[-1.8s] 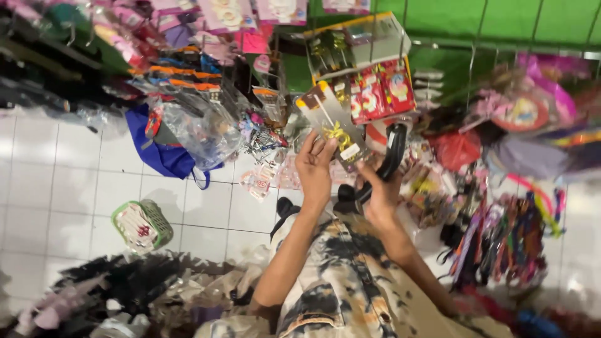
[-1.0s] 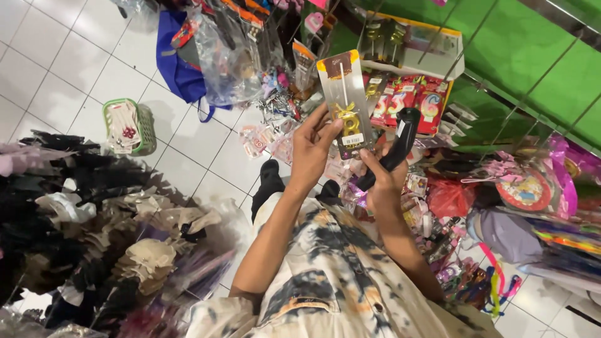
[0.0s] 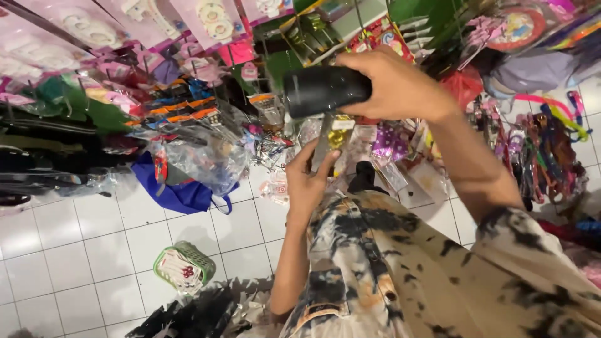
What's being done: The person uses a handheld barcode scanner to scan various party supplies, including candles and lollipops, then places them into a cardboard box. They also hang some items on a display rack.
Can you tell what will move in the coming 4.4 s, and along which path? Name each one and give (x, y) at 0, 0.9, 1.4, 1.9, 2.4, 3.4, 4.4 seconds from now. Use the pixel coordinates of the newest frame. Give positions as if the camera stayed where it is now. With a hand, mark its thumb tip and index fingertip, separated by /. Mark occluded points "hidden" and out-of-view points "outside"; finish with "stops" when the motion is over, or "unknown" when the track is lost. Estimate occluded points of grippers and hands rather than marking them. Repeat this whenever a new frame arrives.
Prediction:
black handheld barcode scanner: (326, 89) (370, 164) (371, 158) (374, 154) (364, 148) (328, 158) (336, 156)
gold number 8 candle pack: (333, 139) (316, 111) (319, 110) outside outside outside outside
left hand: (338, 156)/(327, 138) (328, 131)/(317, 120) (329, 128)/(314, 111) outside outside outside outside
right hand: (349, 117)/(345, 88) (382, 176)/(366, 169) (380, 167)/(360, 165) (387, 159)/(367, 160) (373, 152)/(354, 149) (332, 163)/(324, 164) (339, 165)/(329, 161)

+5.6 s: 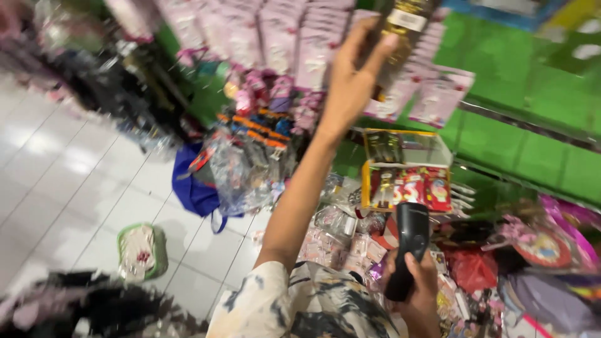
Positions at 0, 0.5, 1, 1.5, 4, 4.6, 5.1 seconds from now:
black handheld barcode scanner: (409, 249) (332, 215) (282, 221) (262, 202) (161, 104) (170, 114) (192, 125)
gold number 8 candle pack: (399, 42) (290, 135) (240, 182) (180, 107) hidden outside outside
left hand: (387, 40)/(380, 24) (284, 138)/(281, 123) (232, 179)/(227, 167) (175, 99)/(170, 83) unknown
right hand: (409, 256)/(397, 247) (330, 232)/(328, 215) (265, 247)/(274, 230) (248, 222)/(254, 207) (139, 112)/(156, 104) (149, 124)/(163, 118) (171, 133)/(188, 124)

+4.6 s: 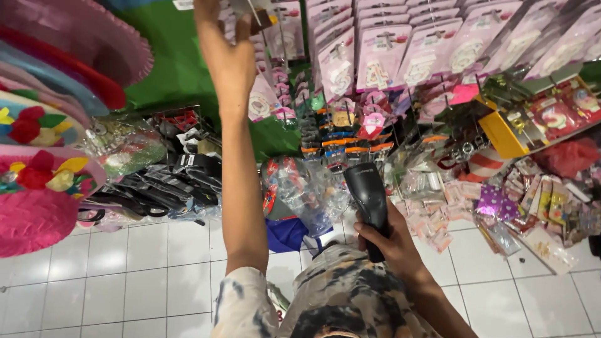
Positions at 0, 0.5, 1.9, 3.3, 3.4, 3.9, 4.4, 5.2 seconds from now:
black handheld barcode scanner: (369, 207) (390, 205) (386, 202) outside outside outside outside (402, 180)
gold number 8 candle pack: (255, 13) (234, 6) hidden hidden hidden hidden hidden hidden
gold number candle pack: (522, 127) (522, 127) (522, 127) (533, 147) (533, 147) (516, 151) (584, 157) (360, 216)
left hand: (244, 21)/outside (249, 4)/outside unknown
right hand: (357, 227)/(361, 213) (377, 223)/(383, 205) (373, 220)/(378, 208) (600, 257)/outside outside outside (592, 203)/(596, 199) (378, 207)/(390, 181)

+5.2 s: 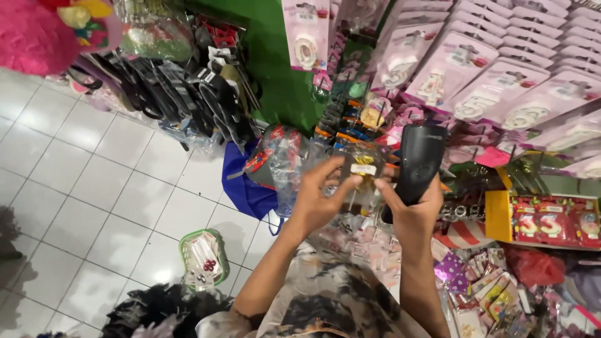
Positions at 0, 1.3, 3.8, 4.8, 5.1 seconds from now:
black handheld barcode scanner: (416, 167) (391, 214) (410, 214) (546, 335) outside
gold number candle pack: (362, 178) (344, 126) outside hidden hidden
gold number 5 candle pack: hidden hidden hidden (535, 179) (517, 164)
left hand: (361, 181)/(357, 163) (341, 127)/(336, 110) outside (538, 204)/(542, 184) (508, 185)/(513, 177)
right hand: (380, 182)/(404, 164) (398, 231)/(378, 203) (417, 231)/(402, 196) outside/(536, 325) outside/(551, 334)

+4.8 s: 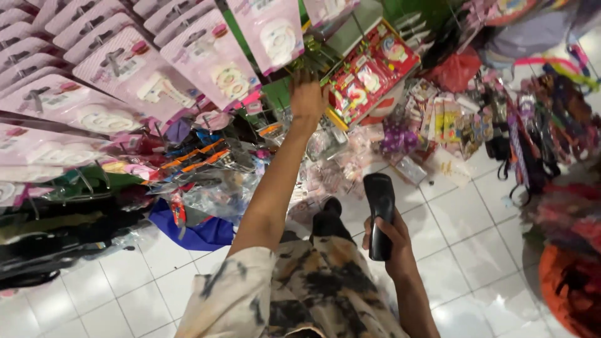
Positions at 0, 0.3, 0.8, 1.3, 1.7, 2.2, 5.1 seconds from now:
black handheld barcode scanner: (379, 214) (404, 195) (376, 163) (306, 182) (247, 200) (232, 221) (203, 263)
gold number 5 candle pack: (306, 71) (297, 61) (317, 112) (271, 195) (207, 218) (162, 236) hidden
left hand: (328, 86)/(313, 69) (308, 83)/(306, 72) (316, 129)/(313, 112) (267, 249)/(265, 239) (199, 231)/(191, 210) (163, 248)/(150, 227) unknown
right hand: (379, 220)/(373, 209) (404, 199)/(396, 194) (375, 165)/(370, 161) (293, 200)/(302, 185) (231, 231)/(241, 206) (225, 243)/(228, 220) (210, 275)/(203, 253)

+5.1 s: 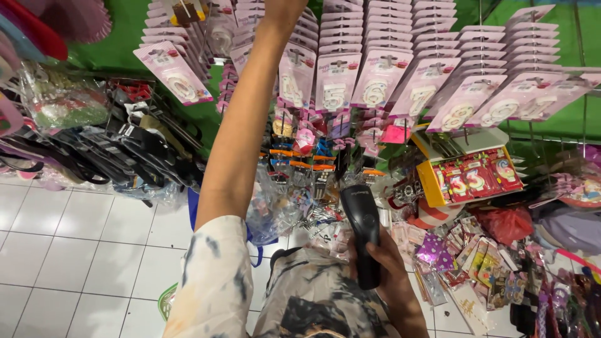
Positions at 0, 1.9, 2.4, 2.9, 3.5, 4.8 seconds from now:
black handheld barcode scanner: (362, 233) (361, 240) (361, 237) (360, 237) (350, 242) (292, 224)
gold number 5 candle pack: hidden hidden hidden hidden (309, 7) (192, 16)
right hand: (373, 244)/(357, 227) (367, 248)/(353, 234) (366, 247)/(355, 223) (364, 246)/(352, 225) (354, 250)/(340, 235) (294, 230)/(289, 220)

